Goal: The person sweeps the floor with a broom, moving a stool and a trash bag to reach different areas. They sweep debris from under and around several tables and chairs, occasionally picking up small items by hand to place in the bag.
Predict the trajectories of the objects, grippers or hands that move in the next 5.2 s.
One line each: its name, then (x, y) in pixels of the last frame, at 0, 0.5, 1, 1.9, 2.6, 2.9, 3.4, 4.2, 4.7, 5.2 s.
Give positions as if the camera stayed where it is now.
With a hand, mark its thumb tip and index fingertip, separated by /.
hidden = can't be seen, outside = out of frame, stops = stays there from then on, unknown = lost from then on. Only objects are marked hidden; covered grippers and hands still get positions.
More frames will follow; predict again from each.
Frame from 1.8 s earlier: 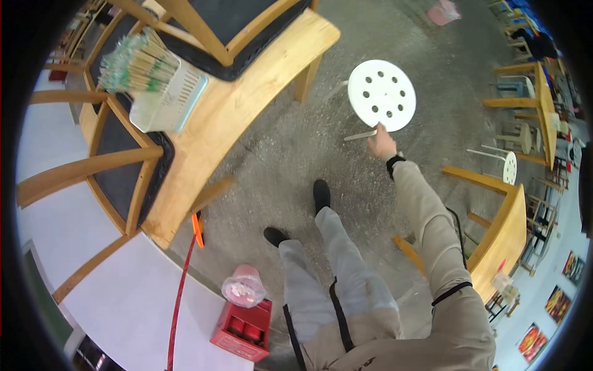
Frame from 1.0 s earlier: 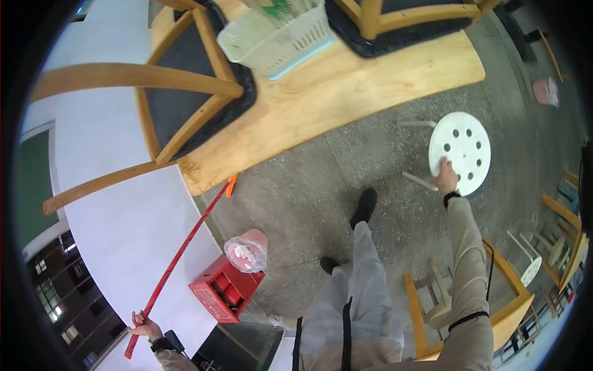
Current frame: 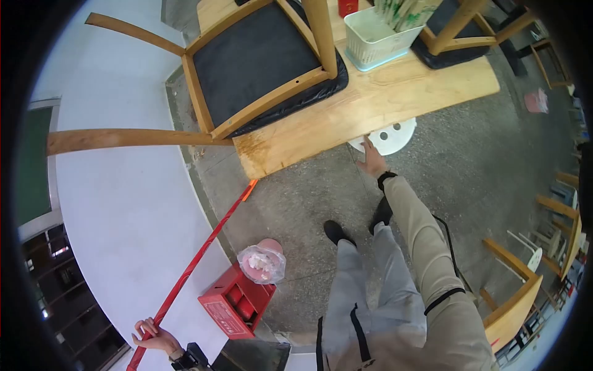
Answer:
red-handled broom with orange head: (190, 268) (165, 302) (174, 341) outside hidden hidden hidden (517, 366) hidden hidden
left hand: (134, 333)/(142, 325) (126, 312)/(129, 310) (154, 335)/(160, 331) (467, 356)/(476, 344) (372, 301)/(370, 296) (364, 278)/(362, 271) (319, 257)/(319, 250) (308, 251)/(307, 244) (314, 269)/(312, 263) (380, 287)/(375, 282)
right hand: (362, 164)/(365, 145) (423, 280)/(427, 276) (411, 281)/(417, 273) (505, 365)/(494, 366) unknown

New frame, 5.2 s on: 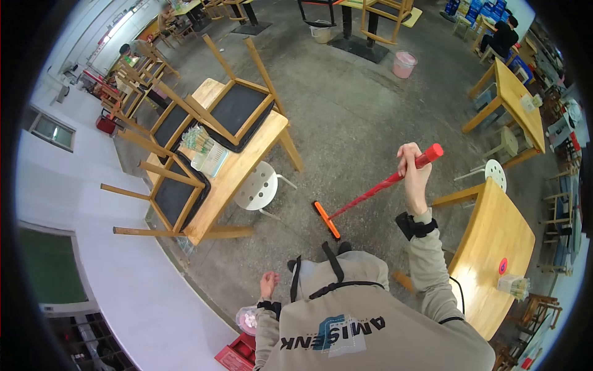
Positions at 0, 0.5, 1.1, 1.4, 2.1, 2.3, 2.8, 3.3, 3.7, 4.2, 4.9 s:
red-handled broom with orange head: (377, 188) (427, 147) (417, 78) (413, 57) outside outside outside outside outside outside outside
left hand: (272, 272)/(273, 272) (287, 229)/(286, 229) (319, 107)/(317, 110) (322, 76)/(320, 80) (297, 63)/(297, 68) (283, 51)/(282, 56) (253, 11)/(252, 13) (245, 30)/(246, 33) (243, 9)/(243, 11) outside outside
right hand: (409, 145)/(403, 160) (495, 104)/(489, 119) (450, 59)/(448, 68) (442, 33)/(440, 41) outside outside outside outside outside outside outside

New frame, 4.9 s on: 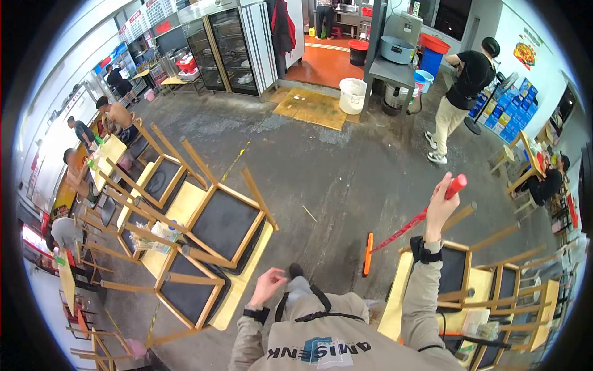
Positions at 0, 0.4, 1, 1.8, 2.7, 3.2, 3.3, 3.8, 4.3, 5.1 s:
red-handled broom with orange head: (410, 225) (387, 177) (380, 128) (257, 61) (216, 146) (280, 124) (285, 120) (244, 124) (226, 142) (307, 148)
left hand: (285, 279)/(283, 276) (326, 170)/(326, 171) (301, 133)/(300, 136) (268, 89)/(278, 90) (230, 158)/(228, 159) (298, 124)/(299, 134) (306, 117)/(308, 127) (263, 126)/(264, 132) (241, 150)/(239, 152) (345, 148)/(341, 156)
right hand: (447, 177)/(437, 191) (408, 137)/(405, 146) (391, 83)/(390, 90) (278, 38)/(274, 54) (233, 131)/(234, 133) (309, 107)/(309, 112) (321, 103)/(320, 110) (273, 111)/(272, 116) (247, 133)/(248, 142) (353, 127)/(353, 137)

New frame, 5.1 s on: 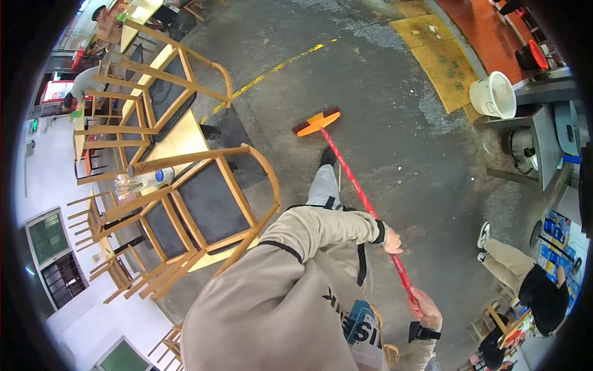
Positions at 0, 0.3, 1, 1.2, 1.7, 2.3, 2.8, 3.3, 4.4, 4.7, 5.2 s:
red-handled broom with orange head: (364, 199) (331, 138) (305, 159) (347, 218) (342, 274) (308, 265) (268, 324) (267, 329) (303, 270) (265, 282) (288, 271)
left hand: (399, 250)/(388, 247) (365, 176)/(356, 175) (330, 175)/(326, 171) (374, 225)/(364, 224) (372, 289)/(357, 288) (328, 273)/(316, 271) (266, 343)/(261, 332) (258, 349)/(256, 339) (246, 313)/(246, 313) (218, 338)/(213, 342) (245, 313)/(241, 311)
right hand: (414, 287)/(403, 286) (387, 205)/(375, 208) (351, 209)/(343, 205) (410, 271)/(390, 276) (383, 350)/(375, 354) (307, 323)/(304, 324) (250, 359)/(250, 355) (237, 363)/(241, 356) (295, 259)/(296, 260) (249, 288)/(247, 290) (289, 260)/(294, 257)

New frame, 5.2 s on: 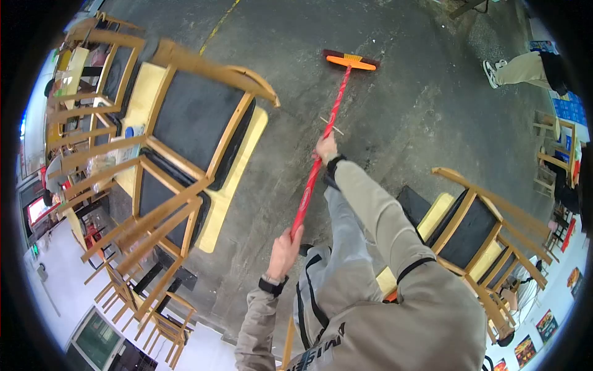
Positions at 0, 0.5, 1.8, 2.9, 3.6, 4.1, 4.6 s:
red-handled broom with orange head: (326, 135) (274, 250) (266, 288) (279, 257) (275, 225) (291, 230) (318, 178)
left hand: (300, 232)/(294, 239) (259, 324)/(259, 325) (259, 360)/(257, 361) (273, 349)/(272, 350) (269, 302)/(270, 306) (272, 316)/(271, 320) (295, 242)/(291, 246)
right hand: (320, 137)/(325, 134) (273, 244)/(279, 240) (260, 292)/(266, 286) (273, 278)/(279, 270) (273, 239)/(276, 228) (280, 258)/(282, 256) (313, 178)/(327, 170)

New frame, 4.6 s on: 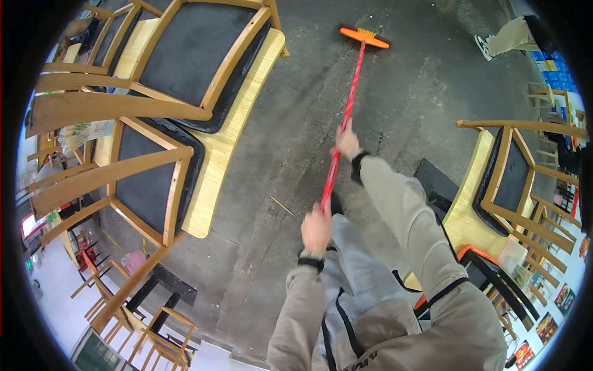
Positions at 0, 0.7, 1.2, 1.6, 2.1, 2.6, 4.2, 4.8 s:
red-handled broom with orange head: (347, 119) (273, 297) (278, 271) (254, 342) (253, 312) (275, 312) (248, 343) (142, 265)
left hand: (327, 202)/(321, 212) outside (271, 340)/(268, 338) outside (266, 369)/(265, 370) (262, 367)/(260, 368) outside (173, 299)/(182, 296)
right hand: (336, 128)/(352, 120) (274, 323)/(279, 327) (278, 256)/(289, 245) (254, 343)/(259, 335) (254, 315)/(257, 306) (277, 303)/(279, 300) (260, 357)/(262, 354) (163, 284)/(164, 274)

